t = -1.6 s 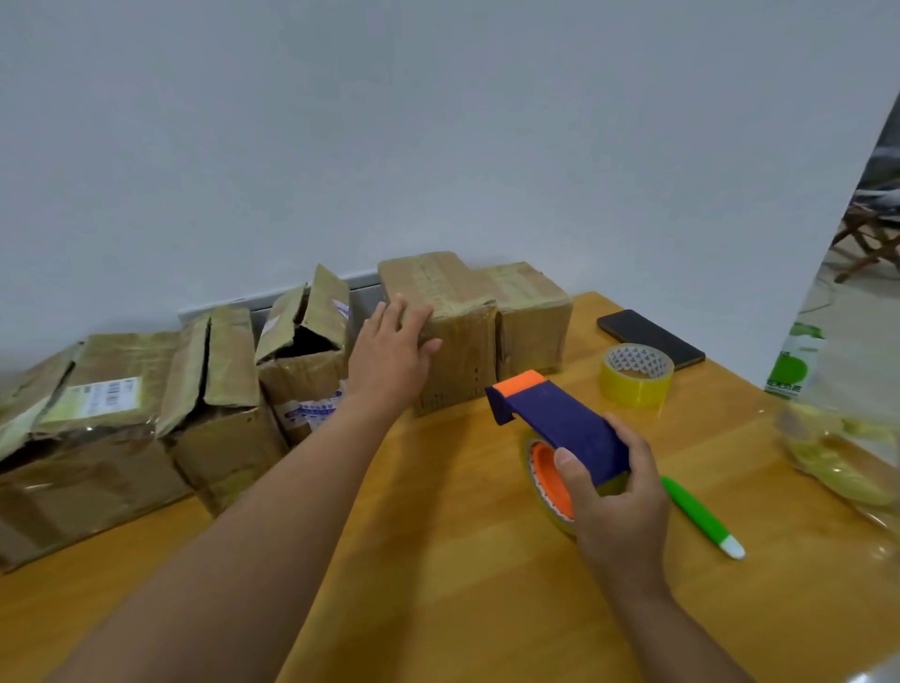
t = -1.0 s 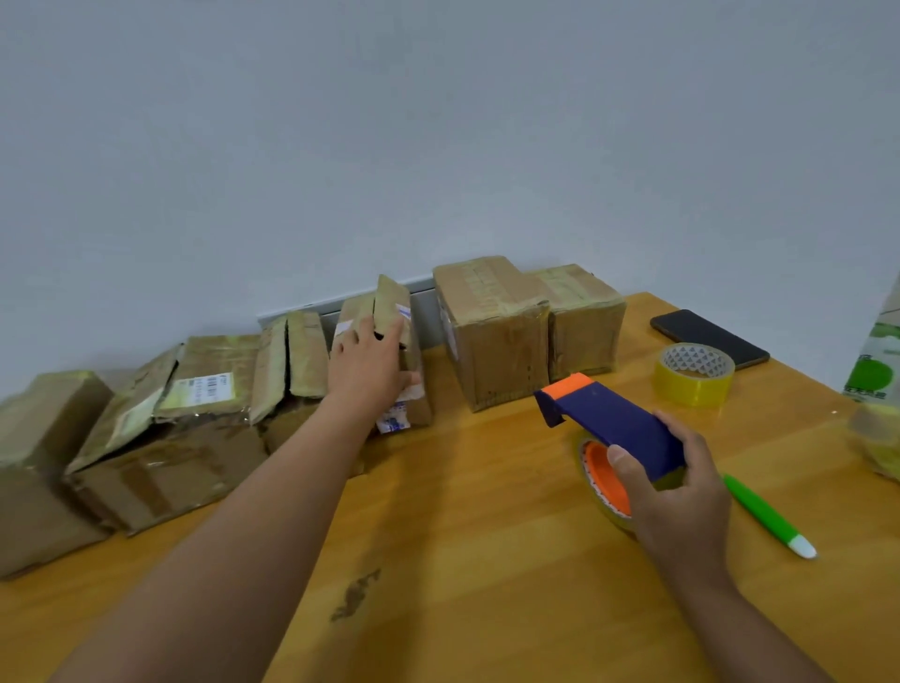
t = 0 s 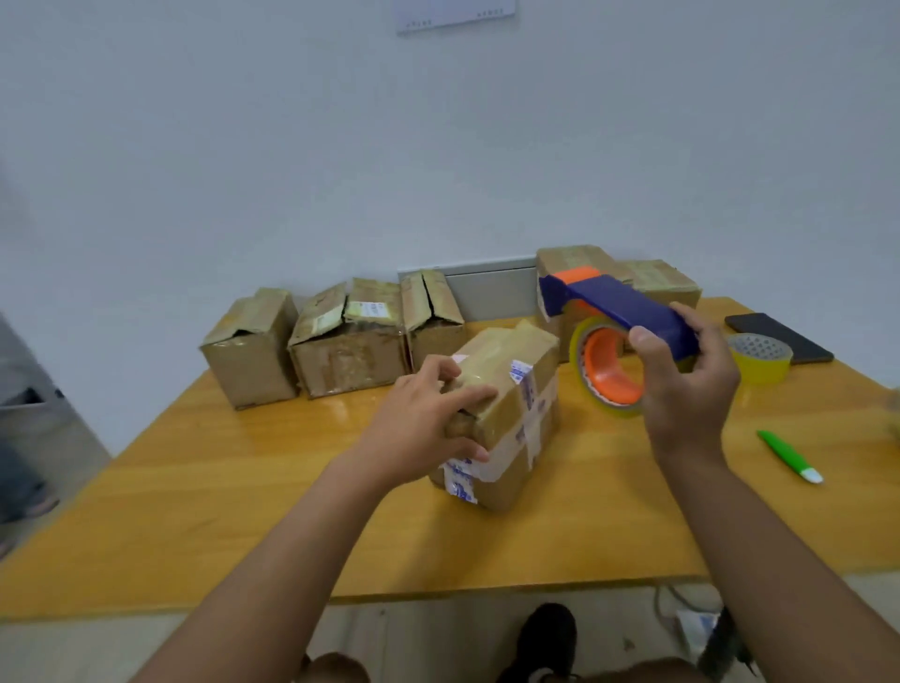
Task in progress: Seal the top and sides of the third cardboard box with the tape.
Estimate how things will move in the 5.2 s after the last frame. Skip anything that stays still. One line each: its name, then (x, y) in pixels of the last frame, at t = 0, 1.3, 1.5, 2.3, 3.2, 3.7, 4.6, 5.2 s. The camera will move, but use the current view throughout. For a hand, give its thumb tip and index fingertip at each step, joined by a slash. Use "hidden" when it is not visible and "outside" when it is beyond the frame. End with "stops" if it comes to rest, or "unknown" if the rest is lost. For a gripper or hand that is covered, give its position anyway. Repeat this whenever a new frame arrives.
blue and orange tape dispenser: (615, 331) (419, 347) (423, 344) (421, 343) (439, 330) (447, 355) stops
cardboard box with white and blue printed tape: (499, 415) (431, 451) stops
left hand: (485, 450)/(495, 384) (368, 419)/(376, 390) (302, 349)/(330, 366) (347, 347)/(366, 360) (302, 375)/(301, 382) (327, 409)/(326, 417) (359, 431)/(364, 446) (411, 442)/(370, 379)
right hand: (641, 328)/(664, 304) (436, 322)/(430, 300) (447, 331)/(439, 301) (447, 331)/(439, 297) (445, 308)/(434, 276) (449, 332)/(437, 307) (450, 326)/(447, 312) (453, 326)/(447, 311)

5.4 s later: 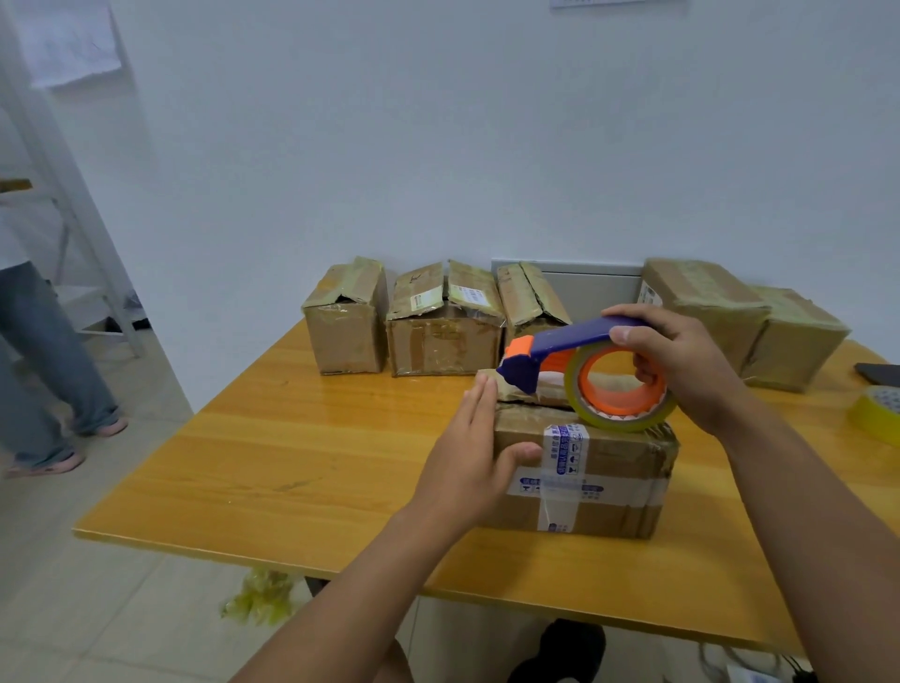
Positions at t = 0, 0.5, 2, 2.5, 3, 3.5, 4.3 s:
blue and orange tape dispenser: (598, 363) (528, 346) (544, 344) (598, 349) (604, 379) (578, 371) (644, 401)
cardboard box with white and blue printed tape: (574, 460) (514, 438) (495, 434) (488, 422) (484, 426) (454, 413) (458, 413)
left hand: (539, 439)/(490, 366) (473, 412)/(452, 349) (485, 428)/(464, 354) (467, 420)/(449, 354) (507, 429)/(495, 366) (515, 425)/(485, 365) (535, 408)/(518, 358)
right hand: (614, 329)/(598, 312) (536, 310)/(546, 287) (546, 313)/(554, 295) (598, 321)/(600, 299) (629, 363)/(621, 335) (599, 358)/(598, 330) (672, 386)/(665, 360)

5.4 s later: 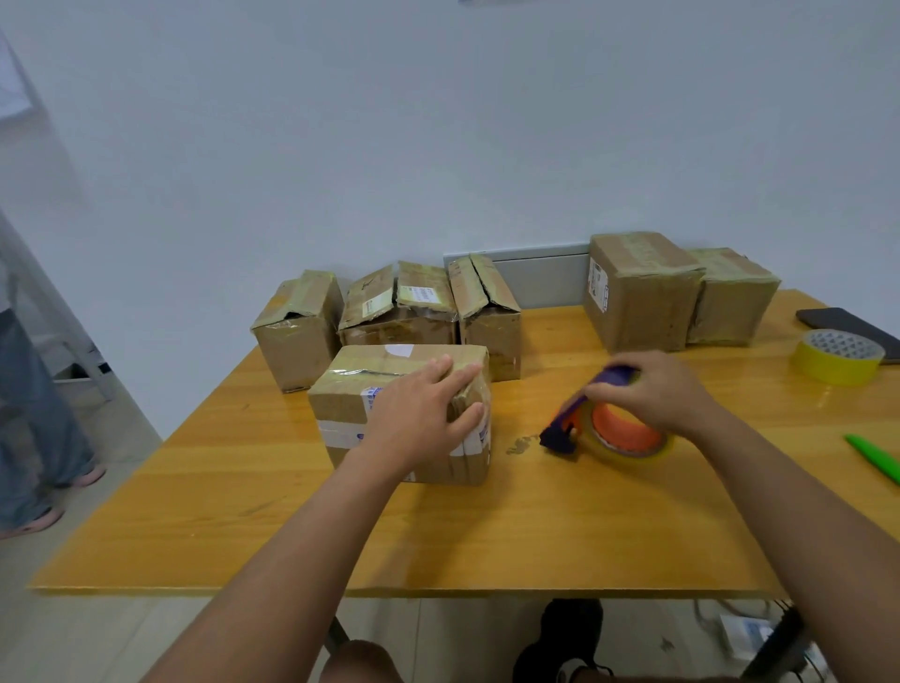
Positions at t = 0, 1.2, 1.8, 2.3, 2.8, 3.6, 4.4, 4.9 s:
blue and orange tape dispenser: (607, 415) (595, 353) (585, 339) (513, 345) (503, 359) (541, 366) (552, 377) (549, 381)
cardboard box with white and blue printed tape: (404, 414) (420, 408) (446, 403) (431, 407) stops
left hand: (483, 398)/(479, 352) (488, 381)/(476, 374) (449, 410)/(470, 382) (411, 343)/(445, 378) (410, 392)/(421, 393) (372, 392)/(381, 399) (388, 389)/(394, 399) (382, 382)/(351, 397)
right hand: (581, 391)/(598, 383) (606, 330)/(625, 314) (616, 310)/(615, 294) (553, 321)/(540, 297) (529, 341)/(518, 305) (562, 348)/(553, 317) (573, 359)/(562, 333) (569, 365)/(559, 339)

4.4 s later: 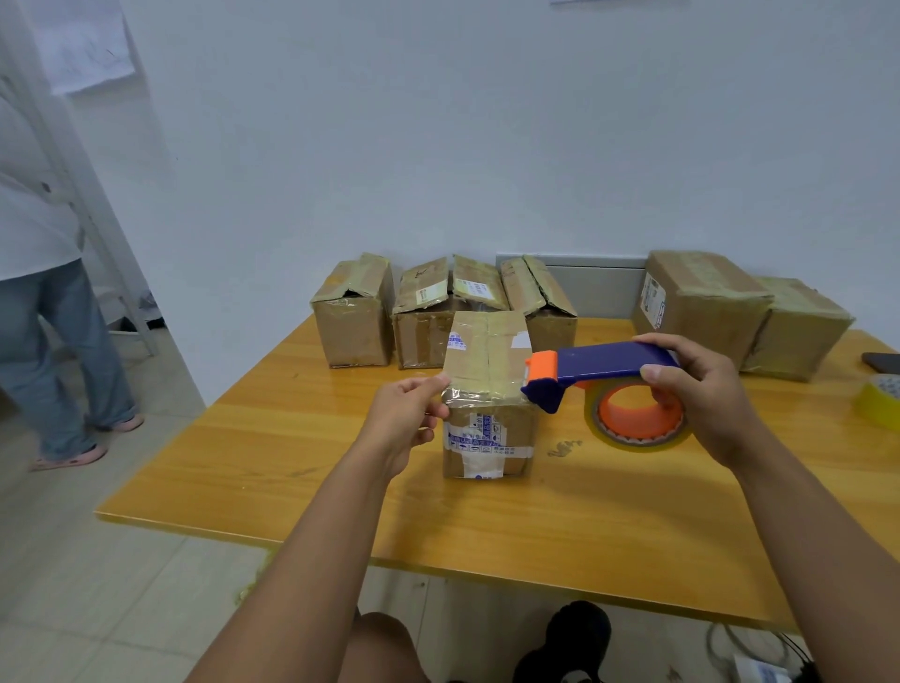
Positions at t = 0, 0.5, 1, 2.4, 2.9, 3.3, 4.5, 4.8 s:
blue and orange tape dispenser: (616, 383) (611, 387) (588, 383) (624, 402) (617, 367) (632, 350) (512, 307) (504, 314)
cardboard box with white and blue printed tape: (488, 396) (488, 396) (470, 392) (472, 389) (473, 388) (471, 388) stops
left hand: (447, 375)/(449, 386) (443, 367)/(406, 378) (472, 423)/(478, 378) (485, 419)/(492, 383) (485, 419)/(491, 383) (505, 419)/(498, 381) (523, 404)/(495, 379) (503, 386)/(487, 389)
right hand: (642, 368)/(631, 341) (636, 373)/(626, 347) (615, 371)/(603, 340) (615, 346)/(613, 371) (599, 347)/(590, 320) (610, 331)/(632, 308) (521, 282)/(544, 270) (509, 293)/(534, 276)

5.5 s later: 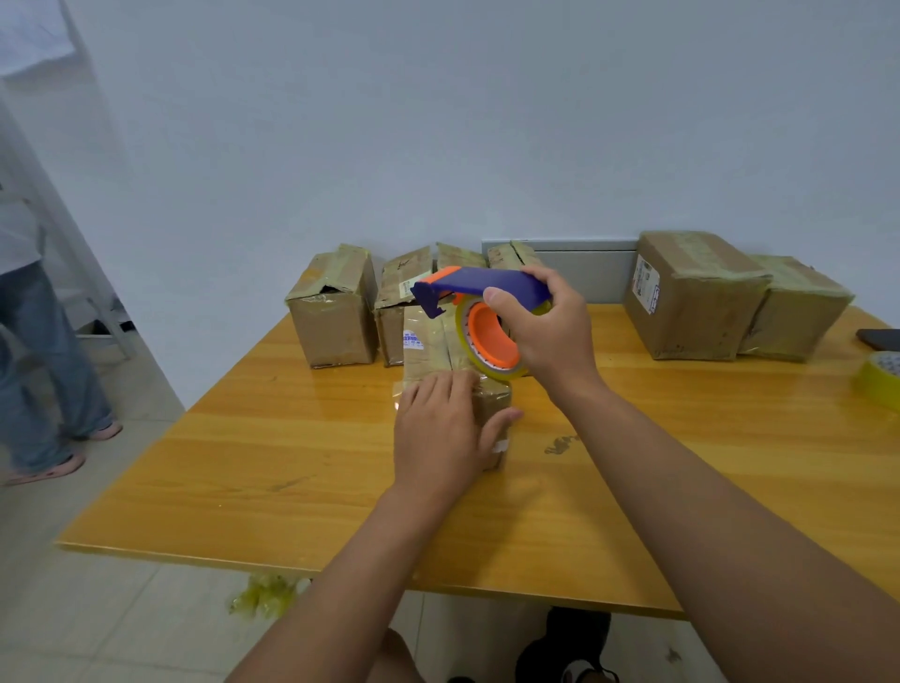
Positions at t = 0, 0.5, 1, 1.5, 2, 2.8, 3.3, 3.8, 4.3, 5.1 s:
blue and orange tape dispenser: (487, 310) (479, 314) (481, 314) (482, 312) (481, 319) (480, 319) (480, 320) (481, 322) (481, 320) (610, 283)
left hand: (513, 402)/(474, 383) (478, 401)/(448, 383) (459, 402)/(446, 378) (456, 395)/(447, 374) (439, 402)/(449, 377) (468, 452)/(423, 402) (466, 452)/(412, 394) (482, 448)/(411, 381) (463, 444)/(400, 379) (458, 428)/(471, 369)
right hand: (491, 287)/(516, 270) (477, 292)/(502, 271) (485, 292)/(511, 268) (489, 288)/(515, 267) (488, 297)/(512, 273) (486, 296)/(507, 277) (484, 298)/(505, 278) (488, 297)/(511, 276) (487, 293)/(511, 273) (643, 247)/(659, 246)

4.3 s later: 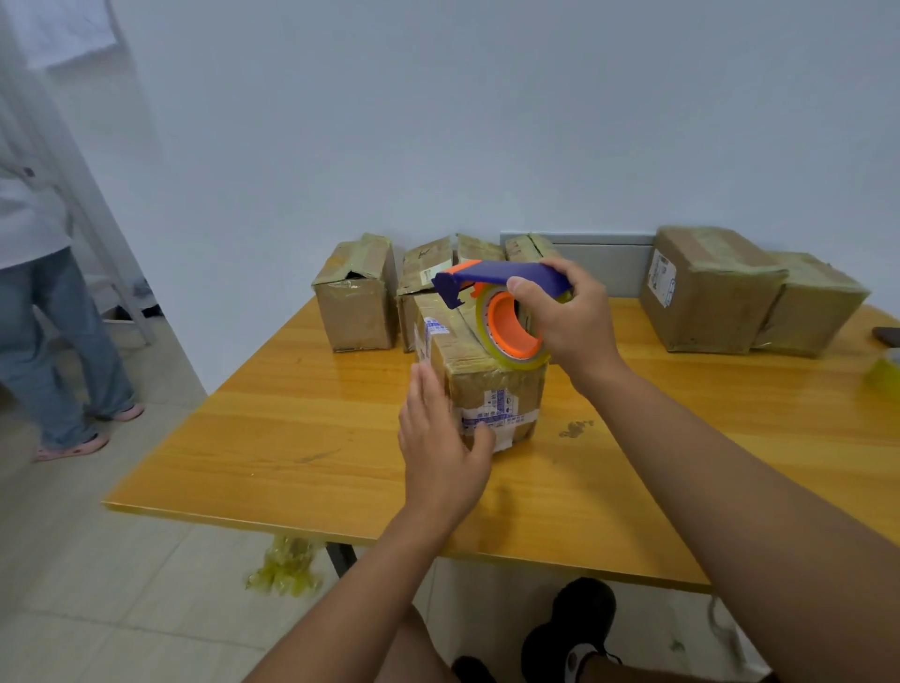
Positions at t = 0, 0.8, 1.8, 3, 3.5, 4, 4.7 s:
blue and orange tape dispenser: (506, 303) (632, 268) (620, 287) (560, 308) (560, 308) (604, 328) (654, 322)
cardboard box with white and blue printed tape: (478, 375) (487, 378) (522, 375) (517, 384) (519, 386) (550, 409) (552, 409)
left hand: (485, 419)/(427, 357) (481, 404)/(494, 350) (498, 385)/(508, 370) (498, 383)/(501, 368) (519, 395)/(507, 368) (550, 415)/(536, 376) (530, 297)/(552, 311)
right hand: (513, 277)/(536, 258) (664, 234)/(679, 234) (656, 252)/(664, 248) (593, 290)/(599, 274) (591, 287)/(601, 270) (635, 297)/(638, 282) (710, 310)/(686, 267)

